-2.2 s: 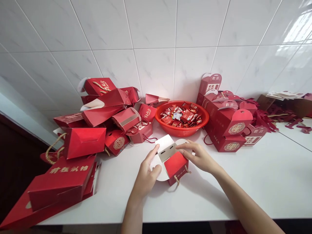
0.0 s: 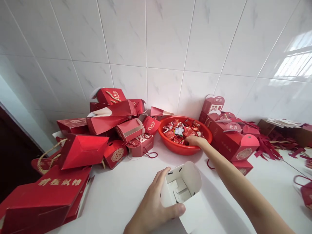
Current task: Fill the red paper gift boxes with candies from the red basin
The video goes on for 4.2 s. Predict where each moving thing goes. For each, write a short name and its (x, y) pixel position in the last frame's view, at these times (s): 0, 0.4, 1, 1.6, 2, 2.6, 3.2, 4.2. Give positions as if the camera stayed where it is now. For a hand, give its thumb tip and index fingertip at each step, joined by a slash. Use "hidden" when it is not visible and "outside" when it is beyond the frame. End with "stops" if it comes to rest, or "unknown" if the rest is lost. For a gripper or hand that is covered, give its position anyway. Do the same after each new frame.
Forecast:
small red and white candy bunch: hidden hidden hidden hidden (191, 134) (193, 135) (208, 140) (208, 160)
left hand: (181, 206)/(169, 167) (183, 208)/(170, 167) (182, 208)/(171, 167) (181, 187)/(173, 158) (183, 156)/(182, 145) (187, 134)/(187, 128) (178, 124)/(177, 123) (176, 129)/(174, 127)
right hand: (183, 147)/(183, 144) (181, 146)/(182, 144) (186, 132)/(185, 130) (194, 128)/(196, 126) (194, 129)/(198, 128) (196, 127)/(197, 126) (210, 139)/(209, 135) (211, 158)/(207, 156)

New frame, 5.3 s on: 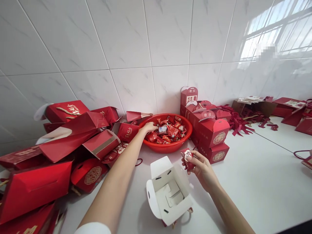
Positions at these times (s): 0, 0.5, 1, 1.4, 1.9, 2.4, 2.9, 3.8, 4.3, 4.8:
small red and white candy bunch: (187, 159) (187, 160) (187, 161) (188, 161) (188, 159) (189, 161) (187, 160) (172, 183) (169, 205) (169, 205)
red wrapped candy bunch: hidden hidden hidden (155, 135) (155, 130) (170, 162) (169, 189) (167, 192) stops
left hand: (159, 125)/(157, 127) (156, 126)/(154, 128) (160, 120)/(158, 119) (164, 125)/(161, 122) (160, 117)/(159, 115) (168, 151)/(175, 149) (176, 173)/(177, 183) (165, 164)/(166, 166) (161, 163)/(164, 159) (158, 179)/(166, 164)
right hand: (188, 157)/(186, 154) (187, 158)/(185, 155) (186, 158)/(185, 155) (187, 158)/(185, 155) (188, 156)/(186, 154) (186, 158)/(185, 155) (186, 159)/(185, 155) (178, 162)/(179, 150) (174, 176)/(167, 168) (196, 212)/(178, 167)

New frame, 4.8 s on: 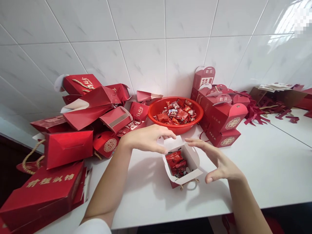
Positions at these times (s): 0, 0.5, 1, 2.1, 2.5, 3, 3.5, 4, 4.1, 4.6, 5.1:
red gift box with rope handle: (181, 165) (177, 168) (176, 167) (176, 163) (200, 165) (281, 152) (257, 133) (251, 130) stops
gift box with cartoon couple: (93, 99) (93, 99) (93, 99) (93, 99) (93, 99) (93, 99) (93, 99) (93, 99) (93, 99) (100, 99) (159, 113)
left hand: (168, 152)/(176, 141) (171, 165)/(173, 159) (177, 161)/(175, 154) (186, 138)/(190, 129) (200, 164)/(209, 142) (190, 154)/(198, 146) (185, 152)/(191, 144) (162, 118)/(166, 111) (137, 102)/(137, 92) (110, 105)/(96, 84) (158, 120)/(166, 103)
right hand: (203, 180)/(188, 144) (186, 159)/(184, 148) (190, 150)/(189, 150) (187, 138)/(188, 137) (215, 142)/(216, 143) (273, 121)/(279, 125) (246, 109)/(249, 110) (249, 114)/(253, 113) (255, 116)/(261, 114) (224, 129)/(231, 122) (199, 127)/(198, 119)

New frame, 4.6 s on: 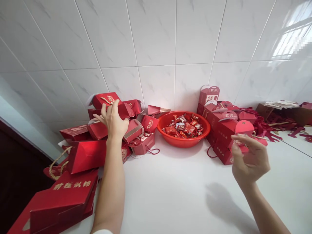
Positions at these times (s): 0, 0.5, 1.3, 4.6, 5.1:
gift box with cartoon couple: (119, 112) (171, 126) (177, 148) (177, 164) (177, 165)
left hand: (128, 118)/(120, 100) (171, 133)/(179, 118) (172, 134)/(172, 123) unknown
right hand: (233, 144)/(240, 138) (209, 140)/(207, 133) (189, 155)/(184, 147) (186, 173)/(181, 153) (190, 167)/(185, 148)

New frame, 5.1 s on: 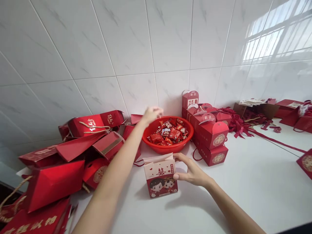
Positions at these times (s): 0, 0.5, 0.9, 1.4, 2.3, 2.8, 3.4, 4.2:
white and green candy packet: (166, 131) (166, 131) (168, 129) (165, 121) (166, 134) (167, 134) (171, 135) (187, 148)
left hand: (162, 109)/(162, 111) (168, 136)/(166, 131) (169, 135)/(168, 130) (167, 120)/(169, 120) (167, 138)/(166, 127) (166, 137)/(170, 137) (166, 135)/(169, 136) (164, 143)/(166, 142)
right hand: (172, 178)/(168, 157) (175, 167)/(172, 153) (174, 167)/(172, 153) (177, 158)/(174, 152) (177, 154)/(176, 152) (179, 152)/(176, 151) (180, 151)/(176, 151) (187, 147)/(185, 147)

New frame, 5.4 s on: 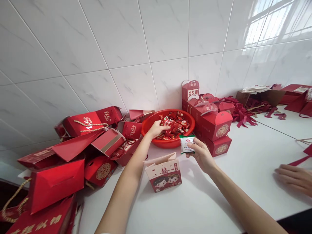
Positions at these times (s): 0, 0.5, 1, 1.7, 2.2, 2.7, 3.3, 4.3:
red candy packet: hidden hidden hidden hidden hidden (176, 132) (176, 128) (183, 139)
left hand: (173, 127)/(169, 125) (172, 125)/(168, 123) (167, 125)/(166, 119) (177, 139)/(175, 138) (174, 140)/(175, 141) (179, 128)/(177, 129) (178, 125)/(173, 130) (187, 131)/(186, 132)

